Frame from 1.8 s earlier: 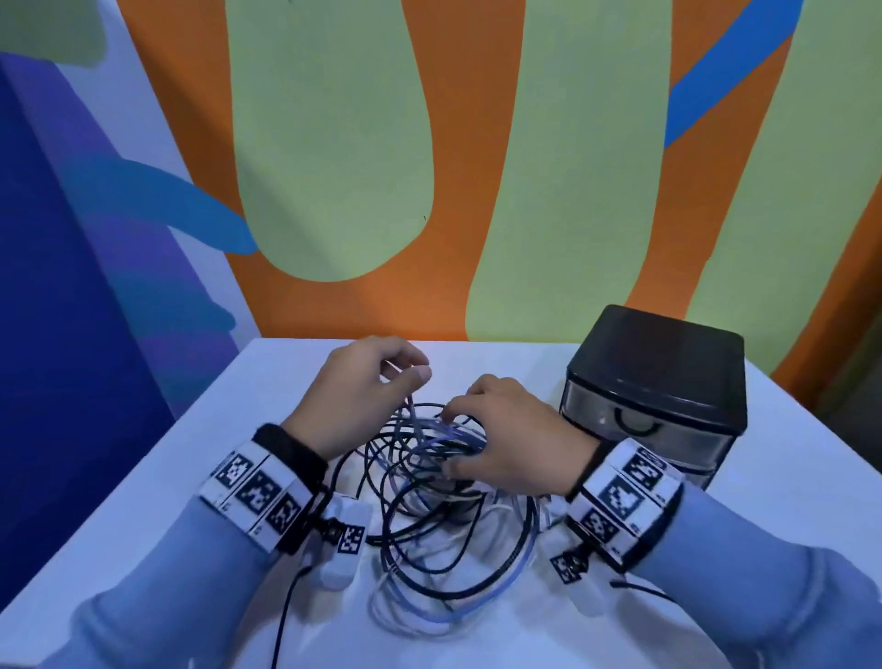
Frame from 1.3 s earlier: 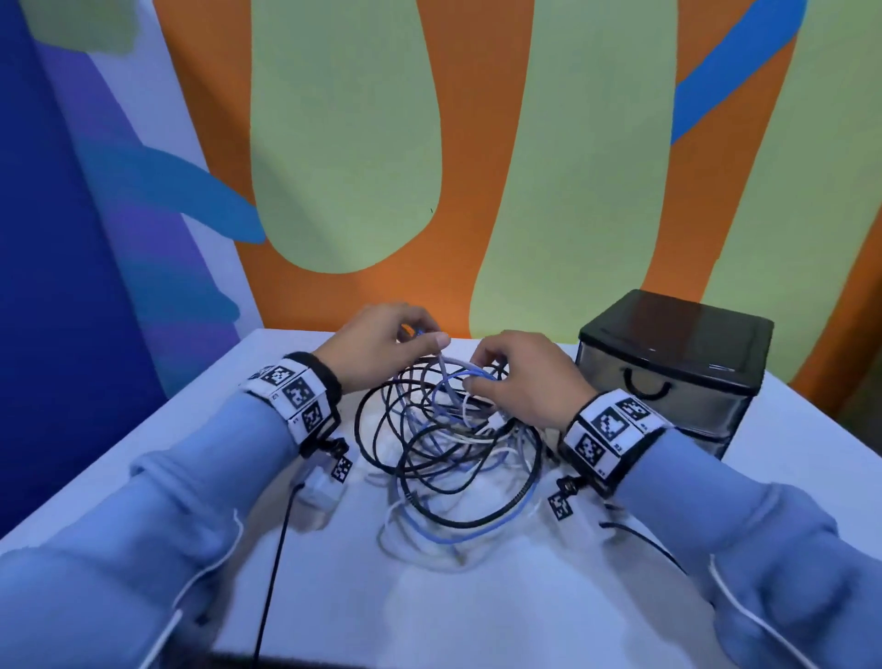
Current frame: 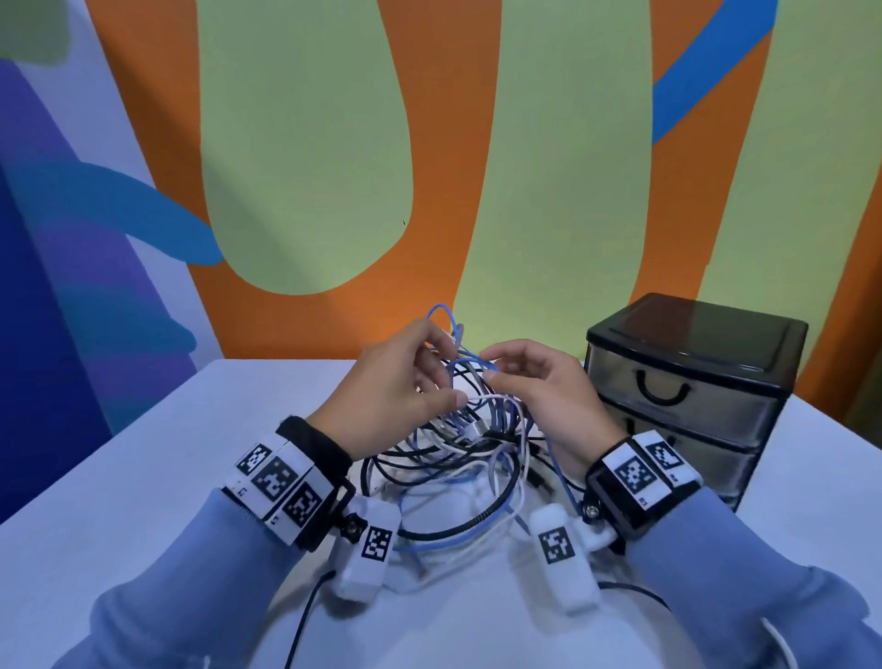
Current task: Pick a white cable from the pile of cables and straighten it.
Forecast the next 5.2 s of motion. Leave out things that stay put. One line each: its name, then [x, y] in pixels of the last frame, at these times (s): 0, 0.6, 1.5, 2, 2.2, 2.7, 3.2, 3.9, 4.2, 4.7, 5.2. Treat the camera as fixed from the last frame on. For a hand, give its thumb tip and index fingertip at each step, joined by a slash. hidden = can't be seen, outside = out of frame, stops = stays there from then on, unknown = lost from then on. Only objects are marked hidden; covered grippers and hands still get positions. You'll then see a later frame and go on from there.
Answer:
tangled pile of cables: [455, 448] [456, 438] [443, 447] [437, 429] [439, 442] [447, 422] [444, 423] [437, 429] [433, 412] [435, 396] [440, 391]
white USB cable: [489, 414] [482, 397] [462, 401] [482, 420] [467, 451] [462, 435] [456, 450] [443, 453] [434, 433] [431, 417] [438, 404]
left hand: [466, 400]/[452, 363] [438, 350]/[444, 354] [454, 346]/[441, 371] [423, 410]/[402, 418] [424, 421]/[420, 417] [434, 391]/[420, 381] [427, 426]/[411, 420] [413, 444]/[405, 437] [405, 424]/[403, 424] [412, 416]/[421, 409] [440, 410]/[432, 411]
right hand: [484, 378]/[480, 360] [488, 347]/[474, 332] [459, 411]/[469, 414] [480, 379]/[486, 400] [455, 413]/[463, 421] [465, 386]/[478, 424] [465, 376]/[464, 412] [511, 351]/[484, 424] [540, 327]/[471, 360] [472, 422]/[465, 381] [470, 390]/[481, 387]

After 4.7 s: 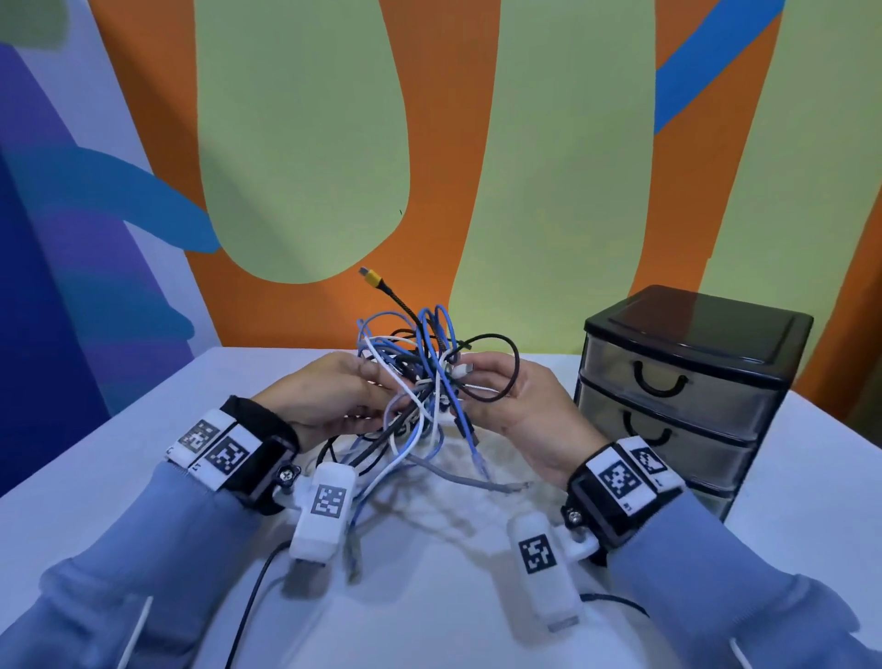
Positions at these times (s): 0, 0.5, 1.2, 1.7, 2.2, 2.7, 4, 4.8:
tangled pile of cables: [425, 386] [430, 380] [435, 390] [435, 387] [416, 376] [408, 386] [419, 408] [432, 417]
white USB cable: [420, 407] [427, 394] [440, 404] [435, 401] [402, 379] [391, 359] [381, 354] [424, 431]
left hand: [402, 406]/[411, 399] [429, 400]/[422, 400] [406, 375]/[425, 383] [407, 340]/[407, 347] [353, 336]/[369, 321] [351, 294]/[360, 275] [329, 279]/[326, 279] [408, 427]/[399, 421]
right hand: [461, 412]/[455, 371] [460, 380]/[471, 378] [461, 404]/[463, 381] [467, 405]/[474, 367] [476, 390]/[464, 354] [461, 395]/[461, 383] [445, 383]/[504, 420] [468, 419]/[431, 366]

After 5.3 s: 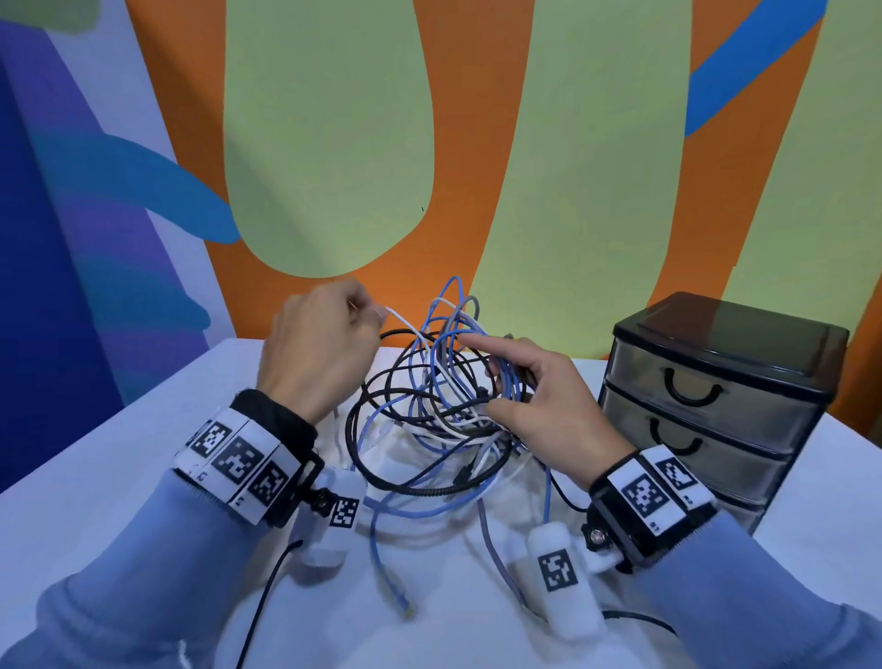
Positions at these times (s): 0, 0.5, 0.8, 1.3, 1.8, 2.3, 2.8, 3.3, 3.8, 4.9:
tangled pile of cables: [438, 407] [455, 400] [453, 408] [483, 395] [499, 392] [478, 387] [469, 387] [458, 387] [447, 408] [452, 421]
white USB cable: [430, 359] [382, 323] [415, 361] [402, 335] [495, 426] [451, 382] [469, 356] [451, 357] [452, 311] [411, 360]
left hand: [384, 302]/[378, 319] [311, 265]/[308, 287] [369, 336]/[364, 317] [496, 441]/[476, 426] [451, 420]/[470, 404] [444, 357]/[441, 362] [458, 332]/[455, 333] [437, 334]/[440, 336] [424, 281]/[407, 290] [405, 352]/[396, 381]
right hand: [487, 405]/[459, 337] [519, 390]/[483, 399] [514, 400]/[489, 398] [514, 391]/[493, 379] [524, 393]/[493, 367] [486, 365]/[498, 340] [459, 361]/[463, 361] [454, 364]/[466, 359] [469, 363]/[458, 363] [470, 375]/[456, 347]

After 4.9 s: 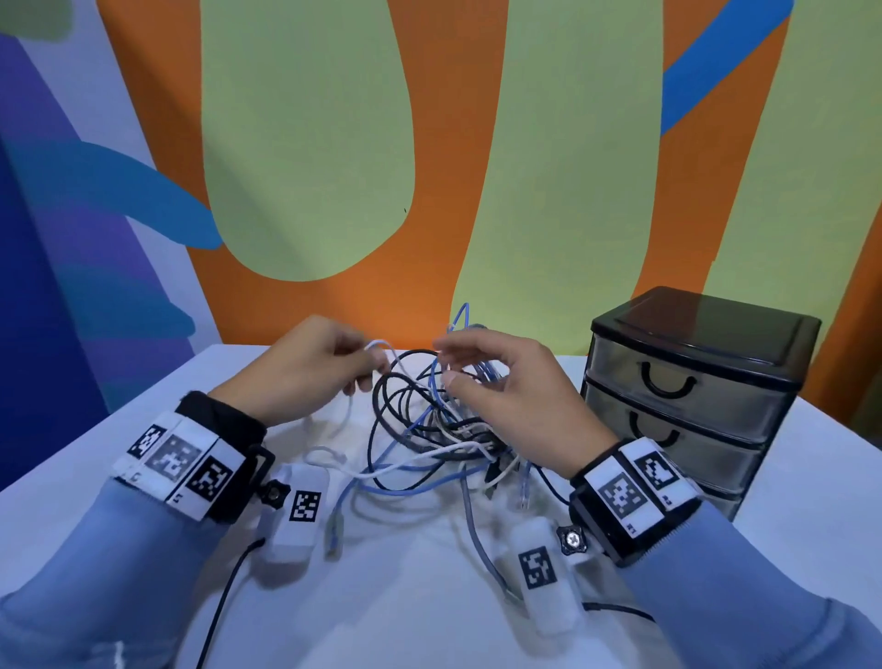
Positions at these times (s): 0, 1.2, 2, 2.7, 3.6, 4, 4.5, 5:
tangled pile of cables: [434, 421] [436, 406] [429, 404] [439, 400] [416, 421] [463, 377] [438, 391] [439, 401]
white USB cable: [393, 361] [441, 385] [355, 300] [424, 379] [317, 299] [345, 262] [348, 260] [433, 329]
left hand: [387, 353]/[379, 382] [421, 350]/[420, 318] [274, 233]/[279, 251] [423, 363]/[392, 368] [263, 253]/[257, 279] [283, 213]/[280, 240] [313, 225]/[310, 245] [424, 322]/[417, 320]
right hand: [451, 375]/[436, 347] [451, 436]/[441, 368] [451, 441]/[436, 385] [470, 415]/[444, 383] [446, 428]/[427, 396] [493, 390]/[475, 368] [471, 381]/[469, 324] [443, 314]/[418, 364]

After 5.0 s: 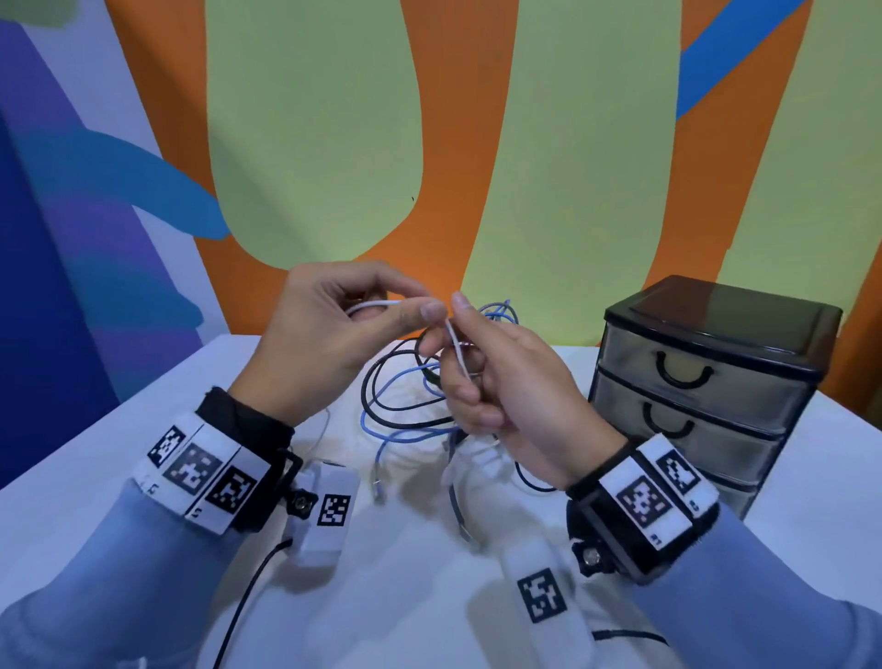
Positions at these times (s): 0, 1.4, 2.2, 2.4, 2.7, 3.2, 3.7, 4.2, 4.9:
white USB cable: [444, 317] [551, 340] [502, 331] [521, 323] [538, 340] [502, 331] [495, 356] [507, 336] [510, 334]
left hand: [435, 310]/[428, 309] [532, 371]/[497, 387] [452, 282]/[447, 261] [461, 284]/[463, 288] [513, 361]/[483, 388] [444, 260]/[447, 252] [492, 309]/[505, 314] [500, 337]/[497, 288] [504, 289]/[507, 284]
right hand: [455, 302]/[429, 353] [565, 278]/[551, 260] [499, 315]/[492, 348] [521, 294]/[483, 306] [558, 278]/[535, 260] [501, 320]/[463, 327] [517, 287]/[513, 317] [527, 292]/[508, 333] [531, 292]/[511, 324]

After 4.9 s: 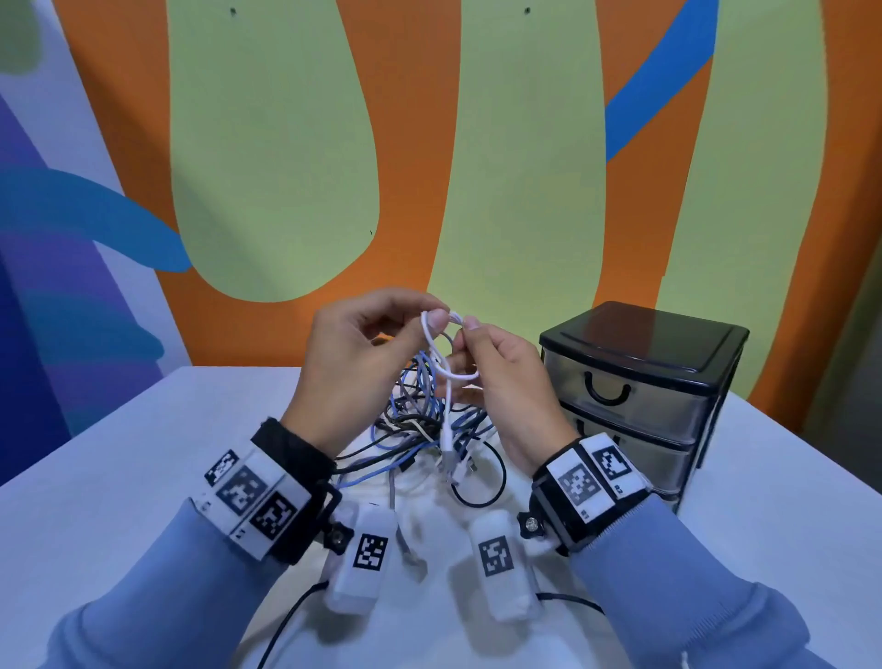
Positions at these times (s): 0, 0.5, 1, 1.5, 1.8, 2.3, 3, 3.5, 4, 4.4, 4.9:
white USB cable: [448, 359] [438, 343] [462, 335] [456, 341] [449, 352] [455, 380] [461, 343] [475, 343] [469, 338] [446, 341] [439, 350]
left hand: [439, 318]/[441, 313] [400, 307]/[407, 302] [408, 328]/[415, 318] [426, 331]/[438, 305] [444, 367]/[444, 315] [454, 354]/[453, 346] [396, 305]/[407, 314] [441, 340]/[456, 348] [473, 383]/[463, 367] [440, 357]/[431, 324] [450, 366]/[432, 363]
right hand: [469, 319]/[451, 350] [473, 311]/[455, 332] [494, 300]/[486, 309] [487, 306]/[473, 342] [473, 309]/[453, 341] [466, 318]/[441, 350] [496, 309]/[489, 325] [495, 301]/[459, 303] [480, 304]/[453, 295] [456, 315]/[422, 313] [451, 325]/[419, 324]

